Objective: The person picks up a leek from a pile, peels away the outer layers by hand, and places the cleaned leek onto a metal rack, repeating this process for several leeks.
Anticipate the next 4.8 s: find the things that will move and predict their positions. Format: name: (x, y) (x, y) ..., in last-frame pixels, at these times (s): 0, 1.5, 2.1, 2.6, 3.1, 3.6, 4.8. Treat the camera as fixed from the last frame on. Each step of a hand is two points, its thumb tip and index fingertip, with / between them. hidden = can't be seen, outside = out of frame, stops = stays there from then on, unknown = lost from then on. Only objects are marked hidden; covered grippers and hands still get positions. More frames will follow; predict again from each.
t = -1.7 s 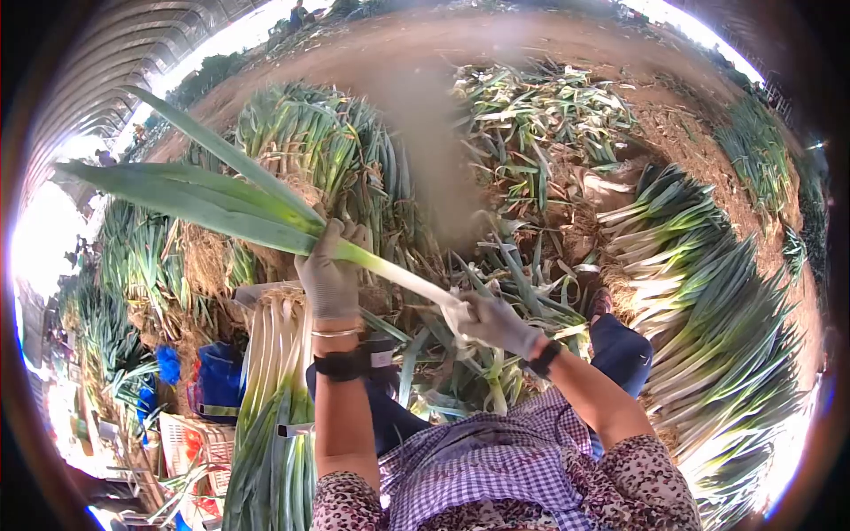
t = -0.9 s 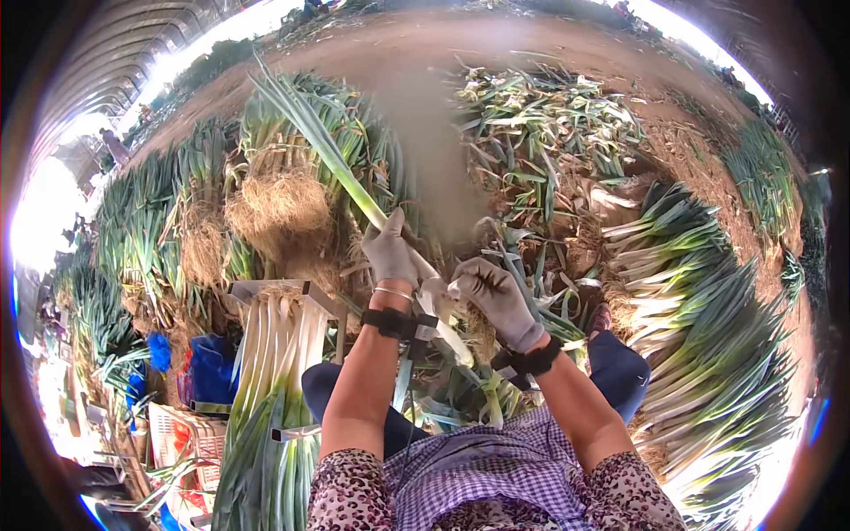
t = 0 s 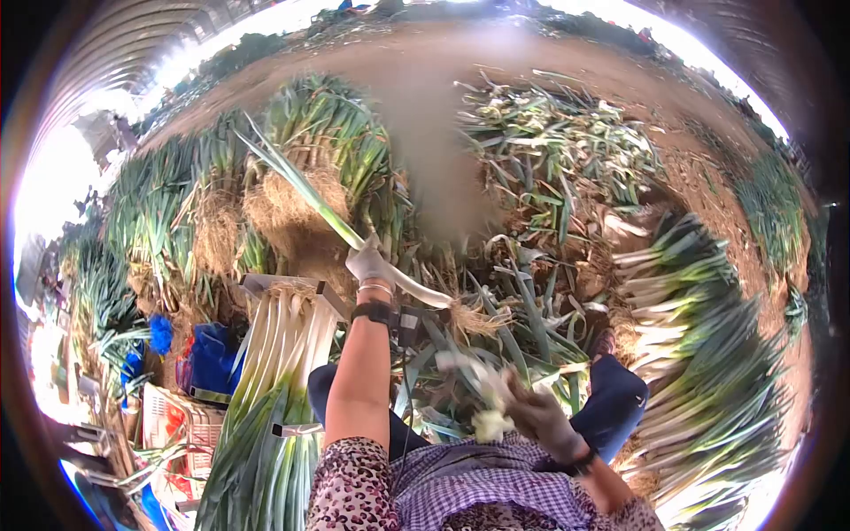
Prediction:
leek with long white stalk: (348, 236) (256, 383) hidden hidden hidden hidden hidden
thick leek with broad green leaves: hidden hidden hidden hidden (418, 239) (453, 254) (416, 280)
left hand: (376, 232)/(371, 237) (263, 380)/(256, 387) (381, 298)/(385, 282) (379, 295)/(384, 287) (388, 299)/(395, 288) (431, 317)/(431, 314) (415, 269)/(416, 258)
right hand: (510, 401)/(508, 410) (404, 345)/(404, 347) (430, 275)/(429, 276) (423, 269)/(426, 268) (439, 257)/(434, 261) (480, 312)/(476, 309) (482, 326)/(485, 315)

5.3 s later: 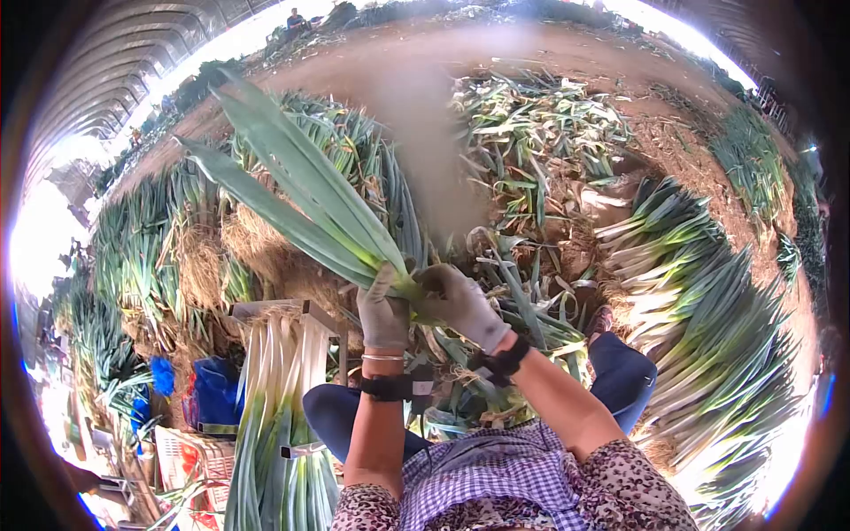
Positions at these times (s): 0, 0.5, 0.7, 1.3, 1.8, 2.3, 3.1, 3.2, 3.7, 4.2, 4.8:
thick leek with broad green leaves: (385, 276) (390, 296) (394, 291) (427, 291) (396, 262) (363, 241) (419, 278) (419, 280) (395, 259) (372, 237) (341, 237)
left hand: (383, 266)/(385, 253) (395, 285)/(385, 273) (391, 280)/(381, 267) (423, 273)/(419, 259) (386, 241)/(379, 230) (350, 223)/(344, 215) (430, 282)/(422, 261) (428, 275)/(418, 256) (406, 248)/(394, 240) (376, 210)/(367, 212) (352, 210)/(350, 221)
right hand: (422, 307)/(430, 280) (485, 382)/(484, 375) (483, 351)/(477, 324) (434, 309)/(432, 285) (468, 295)/(469, 288) (436, 314)/(445, 273) (439, 314)/(446, 295) (443, 316)/(447, 301) (471, 329)/(468, 315) (485, 336)/(477, 320) (493, 352)/(497, 352)

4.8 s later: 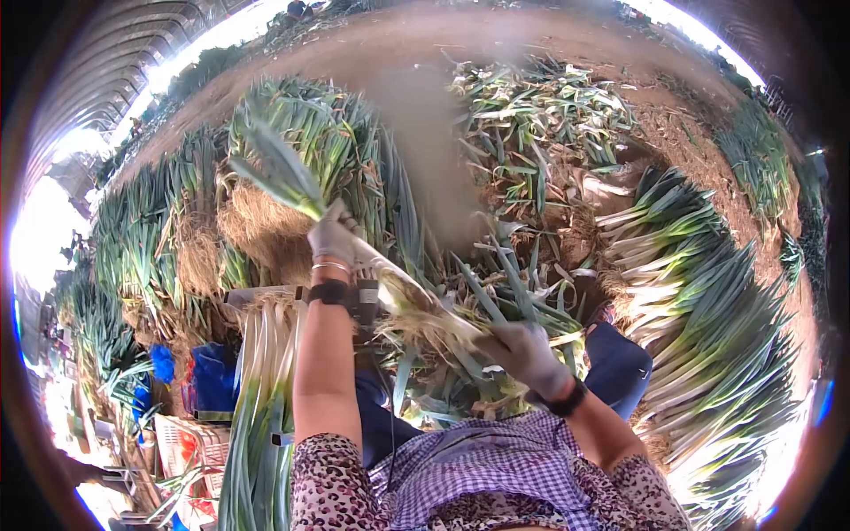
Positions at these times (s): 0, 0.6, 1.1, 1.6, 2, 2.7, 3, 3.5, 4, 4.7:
thick leek with broad green leaves: (329, 223) (346, 219) (308, 229) (339, 220) (375, 223) (362, 233) (317, 235) (289, 233) (354, 247) (361, 226)
left hand: (341, 196)/(339, 207) (351, 192)/(362, 206) (310, 200)/(317, 215) (357, 203)/(358, 204) (400, 223)/(387, 205) (384, 228)/(371, 220) (339, 222)/(325, 220) (315, 218)/(300, 217) (376, 240)/(364, 227) (401, 242)/(390, 224)
right hand: (481, 343)/(485, 343) (445, 242)/(429, 246) (511, 362)/(511, 358) (468, 289)/(471, 279) (435, 298)/(440, 276) (463, 309)/(467, 300) (507, 349)/(512, 338) (497, 335)/(497, 324) (461, 306)/(467, 287) (535, 292)/(533, 278)

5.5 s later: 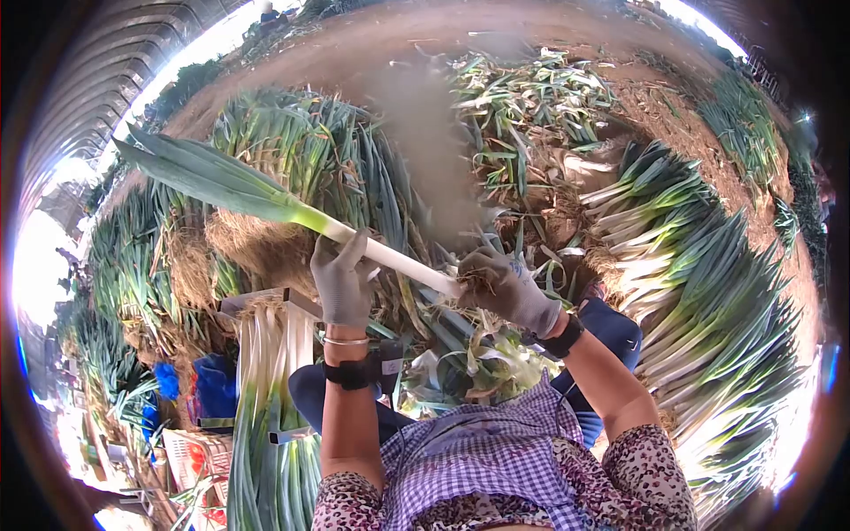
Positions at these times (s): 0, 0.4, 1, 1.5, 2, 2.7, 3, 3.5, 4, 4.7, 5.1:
thick leek with broad green leaves: (325, 226) (342, 225) (331, 257) (323, 258) (331, 254) (330, 268) (405, 278) (466, 282) (115, 332) (245, 405) (252, 393)
thin leek with yellowish stalk: hidden hidden hidden hidden hidden hidden hidden hidden hidden (358, 261) (381, 252)
left hand: (362, 233)/(353, 229) (373, 234)/(370, 233) (346, 243)/(347, 239) (345, 246)/(341, 244) (357, 247)/(364, 244) (360, 254)/(368, 243) (428, 309)/(425, 275) (453, 344)/(407, 271) (117, 354)/(93, 325) (255, 430)/(229, 409) (259, 420)/(236, 397)
right hand: (462, 304)/(461, 274) (466, 317)/(465, 303) (527, 218)/(532, 206) (469, 287)/(466, 270) (485, 284)/(484, 259) (512, 254)/(506, 242) (514, 230)/(501, 219) (594, 125)/(582, 78) (372, 188)/(368, 164) (394, 318)/(392, 319) (396, 314)/(404, 306)

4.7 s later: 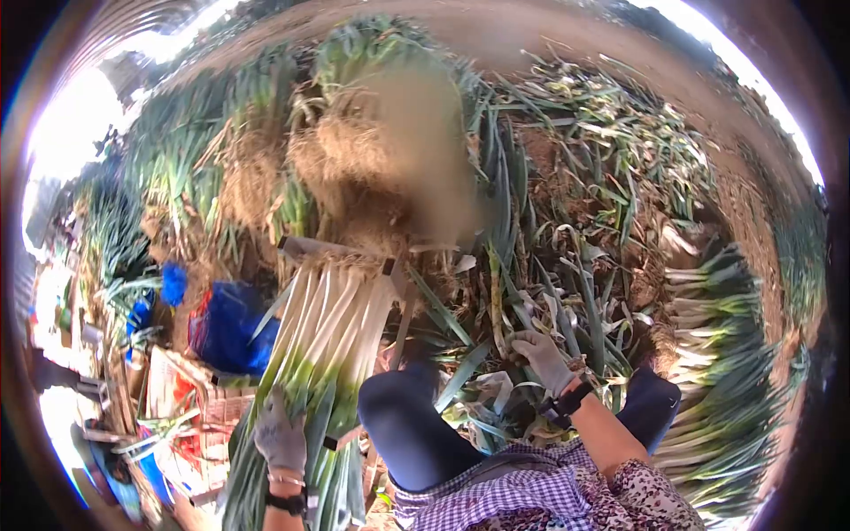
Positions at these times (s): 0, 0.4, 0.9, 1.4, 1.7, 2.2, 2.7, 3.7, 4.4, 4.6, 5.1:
thick leek with broad green leaves: (292, 385) (303, 370) hidden hidden hidden hidden hidden hidden hidden hidden hidden
thin leek with yellowish stalk: (495, 265) (500, 255) (506, 245) (561, 206) (559, 199) (559, 199) (559, 199) (559, 199) hidden hidden hidden
unpeeled leek with fanned leaves: hidden hidden hidden hidden (512, 226) (547, 239) (547, 239) (547, 239) hidden hidden hidden
leek with long green leaves: hidden hidden hidden hidden hidden hidden hidden (528, 239) (575, 312) (576, 323) (510, 275)
left hand: (298, 418)/(271, 386) (304, 405)/(282, 371) (322, 361)/(311, 333) (528, 313)/(527, 286) (525, 313)/(522, 288) (520, 311)/(525, 284) (527, 314)/(531, 285) (545, 310)/(546, 291) (595, 285)/(599, 270) (592, 306)/(594, 289) (515, 247)/(517, 248)
right hand: (516, 344)/(509, 343) (491, 326)/(497, 319) (494, 308)/(501, 302) (546, 249)/(551, 243) (510, 263)/(518, 262) (498, 257)/(506, 247) (484, 247)/(476, 250) (537, 299)/(536, 298) (597, 360)/(597, 335) (574, 348)/(575, 303) (576, 398)/(578, 382)

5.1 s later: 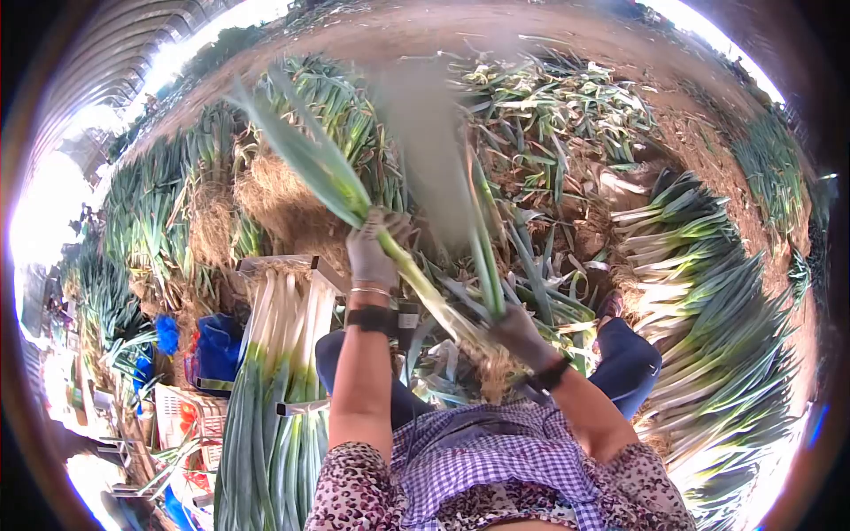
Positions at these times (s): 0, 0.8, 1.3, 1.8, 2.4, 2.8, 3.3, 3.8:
leek with long green leaves: (377, 232) (385, 241) (413, 250) (364, 230) (381, 229) (382, 221) (428, 224) (434, 254)
left hand: (370, 209)/(381, 211) (384, 226)/(391, 222) (420, 244)/(415, 230) (378, 214)/(369, 208) (412, 231)/(413, 237) (411, 217)/(411, 222) (449, 222)/(459, 235) (458, 248)/(463, 261)
right hand: (479, 331)/(482, 318) (425, 283)/(429, 258) (447, 293)/(448, 280) (488, 301)/(484, 294) (436, 310)/(449, 308) (499, 353)/(511, 343) (484, 294)/(485, 274) (555, 368)/(549, 348)

